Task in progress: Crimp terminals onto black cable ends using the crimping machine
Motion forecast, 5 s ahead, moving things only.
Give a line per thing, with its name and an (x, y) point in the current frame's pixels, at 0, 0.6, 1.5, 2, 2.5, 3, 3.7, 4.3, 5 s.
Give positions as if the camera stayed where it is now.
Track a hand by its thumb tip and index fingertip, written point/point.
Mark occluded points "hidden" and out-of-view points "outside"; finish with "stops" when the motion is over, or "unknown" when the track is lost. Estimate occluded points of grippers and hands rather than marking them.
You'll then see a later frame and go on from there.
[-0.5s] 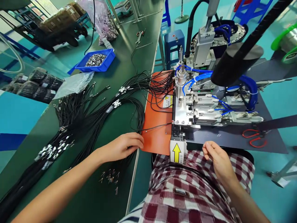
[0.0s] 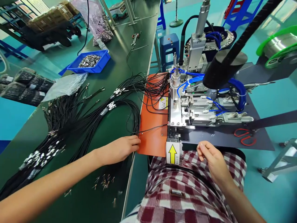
black cable: (151, 129) (153, 105) (155, 114) stops
black cable: hidden hidden hidden (138, 127) (141, 130) (141, 143) (145, 141) (142, 141) (143, 140)
left hand: (136, 148)/(139, 151) (150, 99)/(155, 98) (143, 129)/(145, 129) (140, 141)/(142, 145) (162, 145)/(165, 146) (171, 152)/(173, 150) (184, 145)/(187, 138) (184, 145)/(184, 143) (181, 142)/(180, 144)
right hand: (200, 144)/(199, 151) (201, 144)/(200, 152) (203, 142)/(203, 150) (195, 143)/(196, 152) (189, 150)/(189, 146) (181, 147)/(182, 146) (191, 140)/(190, 145) (182, 147)/(182, 151) (179, 145)/(181, 150)

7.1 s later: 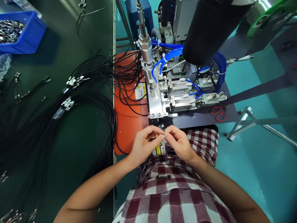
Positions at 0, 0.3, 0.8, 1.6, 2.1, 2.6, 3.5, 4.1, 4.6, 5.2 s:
left hand: (165, 136)/(165, 134) (163, 134)/(164, 134) (155, 129)/(161, 127) (155, 129)/(159, 126) (154, 130)/(159, 126) (155, 130)/(159, 126) (156, 129)/(159, 126) (156, 130)/(159, 126) (156, 131)/(160, 126) (154, 134)/(159, 127)
right hand: (165, 133)/(166, 138) (166, 131)/(167, 137) (165, 123)/(167, 128) (165, 123)/(166, 127) (165, 123)/(166, 127) (165, 123)/(167, 128) (165, 123)/(167, 128) (165, 123)/(167, 128) (166, 122)/(166, 127) (164, 123)/(163, 123)

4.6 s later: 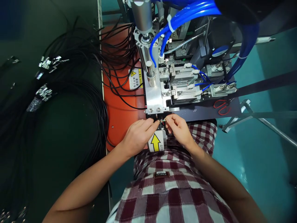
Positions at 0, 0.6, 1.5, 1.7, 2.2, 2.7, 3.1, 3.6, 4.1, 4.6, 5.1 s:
right hand: (166, 117)/(166, 122) (164, 119)/(162, 118) (164, 124)/(164, 128) (166, 124)/(165, 127) (166, 117)/(166, 121) (168, 116)/(165, 119) (168, 120)/(163, 118) (167, 120)/(164, 120) (167, 121)/(162, 119) (170, 118)/(167, 119) (164, 118)/(165, 122)

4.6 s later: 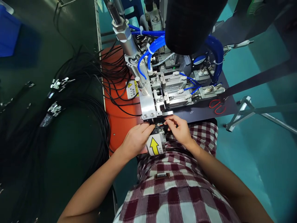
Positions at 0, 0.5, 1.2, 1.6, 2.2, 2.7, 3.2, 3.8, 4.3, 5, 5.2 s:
black cable: (110, 148) (111, 151) (110, 152) (112, 162) (111, 167) (110, 160) (112, 158) (111, 158) (116, 138) (95, 135) (95, 135)
left hand: (148, 130)/(155, 126) (148, 131)/(155, 127) (149, 131)/(154, 126) (151, 134)/(157, 125) (146, 139)/(147, 127) (138, 138)/(136, 125) (138, 141)/(140, 128) (139, 141)/(142, 128) (136, 122)/(136, 110) (107, 142)/(110, 141) (103, 140)/(104, 139)
right hand: (166, 121)/(164, 122) (160, 122)/(162, 125) (159, 121)/(162, 125) (160, 121)/(162, 125) (160, 121)/(162, 126) (159, 121)/(162, 125) (159, 121)/(162, 125) (171, 124)/(173, 130) (174, 129)/(176, 133) (180, 128)/(182, 135) (174, 135)/(177, 142)

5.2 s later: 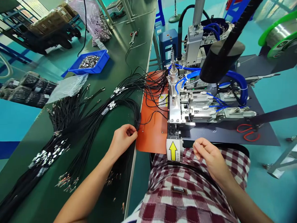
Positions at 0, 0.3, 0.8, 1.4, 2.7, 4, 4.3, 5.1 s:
black cable: (137, 129) (139, 125) (154, 121) (154, 120) (151, 124) (152, 123) (149, 126) (148, 125)
left hand: (136, 133)/(136, 133) (141, 126)/(138, 124) (138, 146)/(138, 148) (134, 142)/(142, 140) (172, 145)/(175, 145) (185, 144)/(186, 147) (185, 142)/(181, 144) (183, 135)/(180, 138)
right hand: (194, 143)/(196, 151) (166, 149)/(162, 146) (162, 137)/(158, 136) (175, 143)/(172, 140) (184, 148)/(185, 147) (191, 141)/(188, 141) (191, 139)/(189, 142) (183, 139)/(184, 144)

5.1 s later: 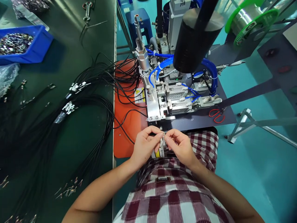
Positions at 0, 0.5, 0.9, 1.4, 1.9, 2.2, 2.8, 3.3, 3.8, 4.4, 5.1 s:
left hand: (164, 133)/(161, 136) (165, 133)/(163, 136) (164, 136)/(163, 137) (163, 134)/(162, 136) (164, 134)/(163, 136) (163, 134)/(164, 135) (166, 136)/(165, 137) (168, 142)/(166, 142) (167, 138)/(164, 140) (164, 133)/(162, 137) (162, 136)/(163, 136)

